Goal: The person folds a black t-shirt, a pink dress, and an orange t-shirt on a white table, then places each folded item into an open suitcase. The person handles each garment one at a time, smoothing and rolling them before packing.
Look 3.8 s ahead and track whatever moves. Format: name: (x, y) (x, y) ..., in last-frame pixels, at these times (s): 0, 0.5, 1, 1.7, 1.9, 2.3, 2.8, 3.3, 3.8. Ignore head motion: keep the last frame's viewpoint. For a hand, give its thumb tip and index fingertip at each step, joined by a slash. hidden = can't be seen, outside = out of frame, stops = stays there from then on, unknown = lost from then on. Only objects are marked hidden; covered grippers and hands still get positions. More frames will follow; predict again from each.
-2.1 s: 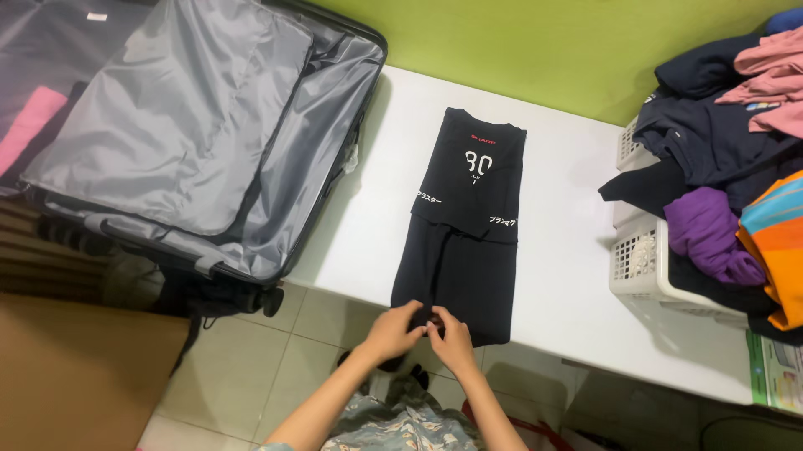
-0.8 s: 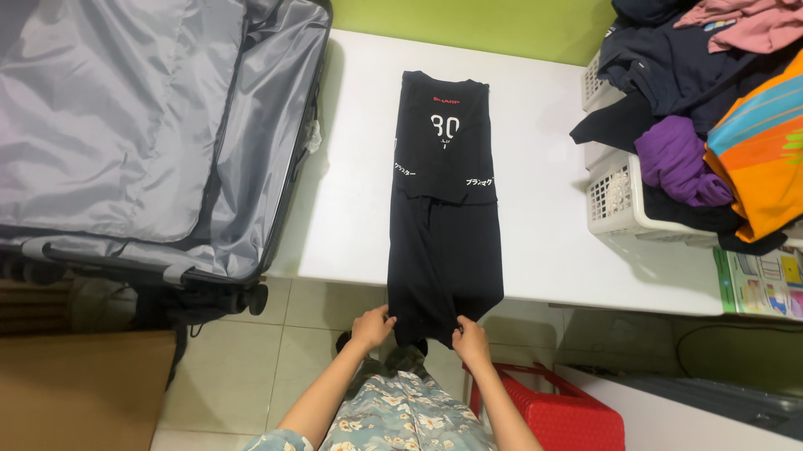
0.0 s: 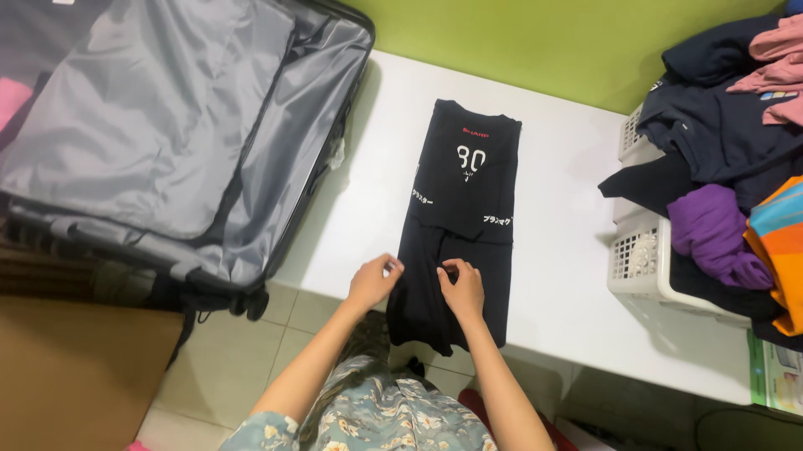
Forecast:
left hand: (402, 267)/(397, 267) (417, 220)/(400, 222) (413, 223)/(396, 228) (415, 230)/(396, 232) (415, 223)/(396, 229) (415, 227)/(398, 230) (407, 275)/(387, 278) (396, 323)/(380, 330) (392, 333)/(375, 321)
right hand: (440, 271)/(445, 268) (434, 252)/(437, 258) (449, 240)/(478, 240) (426, 251)/(447, 248) (432, 249)/(440, 256) (444, 253)/(459, 252) (446, 294)/(454, 287) (457, 327)/(460, 326) (465, 349)/(487, 328)

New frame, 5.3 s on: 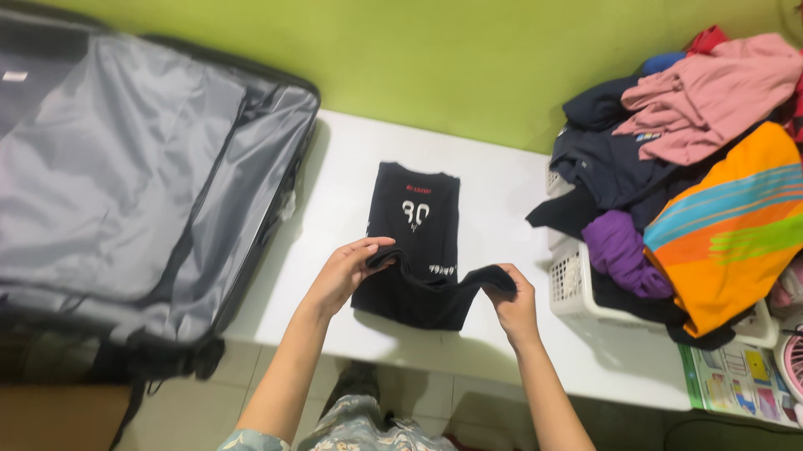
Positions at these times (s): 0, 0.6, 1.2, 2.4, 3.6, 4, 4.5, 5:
black printed t-shirt: (414, 266) (407, 239) (402, 256) (434, 142) (407, 238) (409, 234) (410, 231) (410, 225)
left hand: (373, 247)/(392, 244) (384, 188)/(391, 187) (371, 200)/(363, 198) (389, 145)/(386, 128) (367, 279)/(369, 275) (369, 290)/(369, 273) (381, 261)/(368, 258) (393, 259)/(386, 249)
right hand: (482, 283)/(482, 272) (467, 220)/(463, 212) (445, 208)/(458, 202) (483, 173)/(487, 158) (431, 298)/(426, 287) (425, 294)/(426, 283) (425, 283)/(416, 270) (417, 271)/(416, 264)

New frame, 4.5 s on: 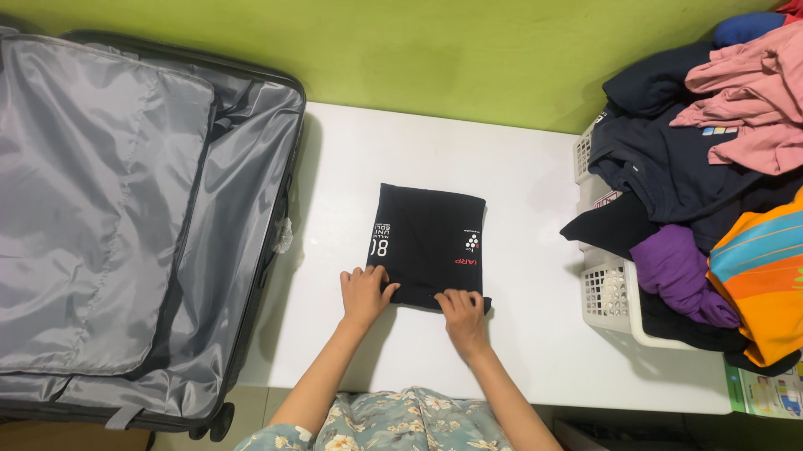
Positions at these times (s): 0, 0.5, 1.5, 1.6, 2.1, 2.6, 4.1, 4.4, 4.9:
black printed t-shirt: (428, 248) (428, 241) (427, 228) (426, 226) (428, 215) (424, 208) (428, 293) (435, 338) (428, 411)
left hand: (397, 285)/(382, 284) (412, 287)/(403, 277) (409, 261)/(416, 247) (414, 252)/(416, 238) (413, 219)/(417, 215) (406, 211)/(411, 201) (431, 282)/(433, 275) (437, 332)/(436, 319) (436, 413)/(401, 362)
right hand: (449, 308)/(438, 294) (439, 293)/(437, 284) (437, 257)/(430, 247) (437, 248)/(436, 237) (428, 244)/(429, 221) (427, 216)/(427, 201) (446, 284)/(442, 273) (459, 325)/(447, 307) (451, 396)/(447, 358)

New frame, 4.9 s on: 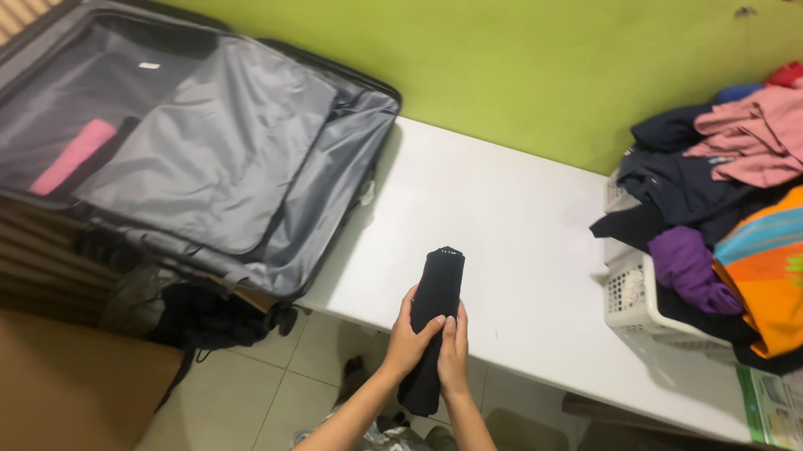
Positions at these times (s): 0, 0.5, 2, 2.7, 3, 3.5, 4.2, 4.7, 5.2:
black printed t-shirt: (433, 328) (283, 365) (54, 179) (3, 126) (70, 161) (93, 170) (51, 154) outside outside
left hand: (441, 319)/(420, 284) (341, 330)/(324, 295) (145, 199)/(138, 193) (95, 149)/(115, 152) (148, 185)/(151, 191) (167, 195)/(156, 180) (144, 192)/(146, 168) (127, 191)/(126, 162) (115, 198)/(112, 165)
right hand: (453, 318)/(454, 299) (355, 324)/(363, 292) (154, 196)/(172, 170) (105, 159)/(123, 129) (131, 187)/(152, 158) (145, 208)/(149, 186) (144, 211)/(158, 175) (111, 198)/(121, 159) (138, 217)/(156, 180)

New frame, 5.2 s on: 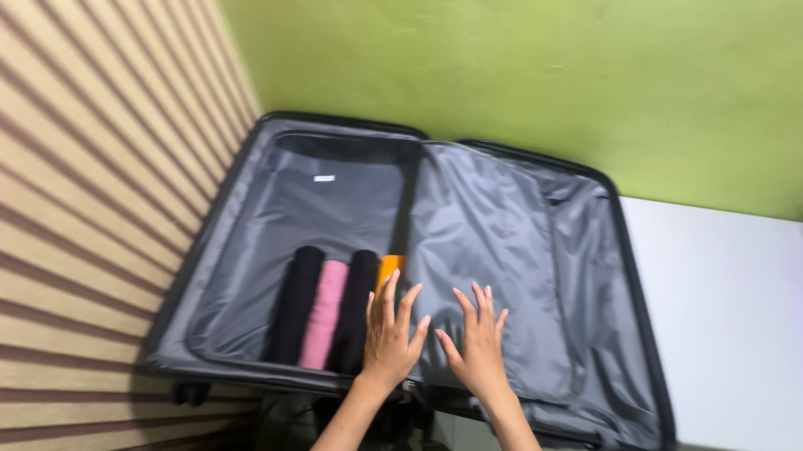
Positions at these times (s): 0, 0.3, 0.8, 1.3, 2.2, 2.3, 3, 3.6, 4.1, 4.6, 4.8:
left hand: (428, 319)/(416, 283) (542, 374)/(533, 333) outside/(679, 410) (752, 440)/(749, 397) outside outside outside outside (743, 308)/(753, 292) (749, 352)/(734, 344) (695, 350)/(688, 349)
right hand: (438, 333)/(458, 291) (538, 376)/(567, 338) (658, 450)/(702, 422) (729, 448)/(773, 427) outside outside outside outside outside outside outside

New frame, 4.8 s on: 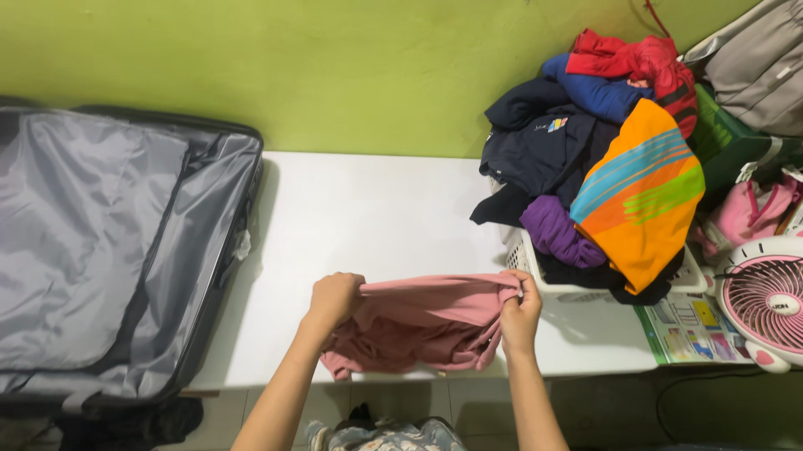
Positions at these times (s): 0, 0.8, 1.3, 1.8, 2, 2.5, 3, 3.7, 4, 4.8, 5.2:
dusty pink dress: (420, 322) (441, 425) (407, 448) (374, 430) (365, 420) (308, 440) (356, 363) (384, 274) (377, 258) (373, 235) (368, 240)
left hand: (357, 291)/(359, 291) (431, 407)/(422, 376) (394, 370)/(400, 370) (380, 361)/(394, 378) (368, 383)/(386, 366) (320, 380)/(324, 376) (294, 330)/(281, 317) (300, 210)/(295, 211) (302, 173)/(296, 183) (321, 178)/(317, 187) (366, 195)/(368, 205)
right hand: (507, 283)/(503, 276) (477, 383)/(454, 367) (435, 407)/(450, 371) (406, 396)/(404, 390) (398, 368)/(405, 372) (398, 334)/(389, 345) (495, 292)/(485, 293) (492, 196)/(497, 210) (468, 174)/(472, 184) (428, 193)/(432, 197) (410, 204)/(411, 203)

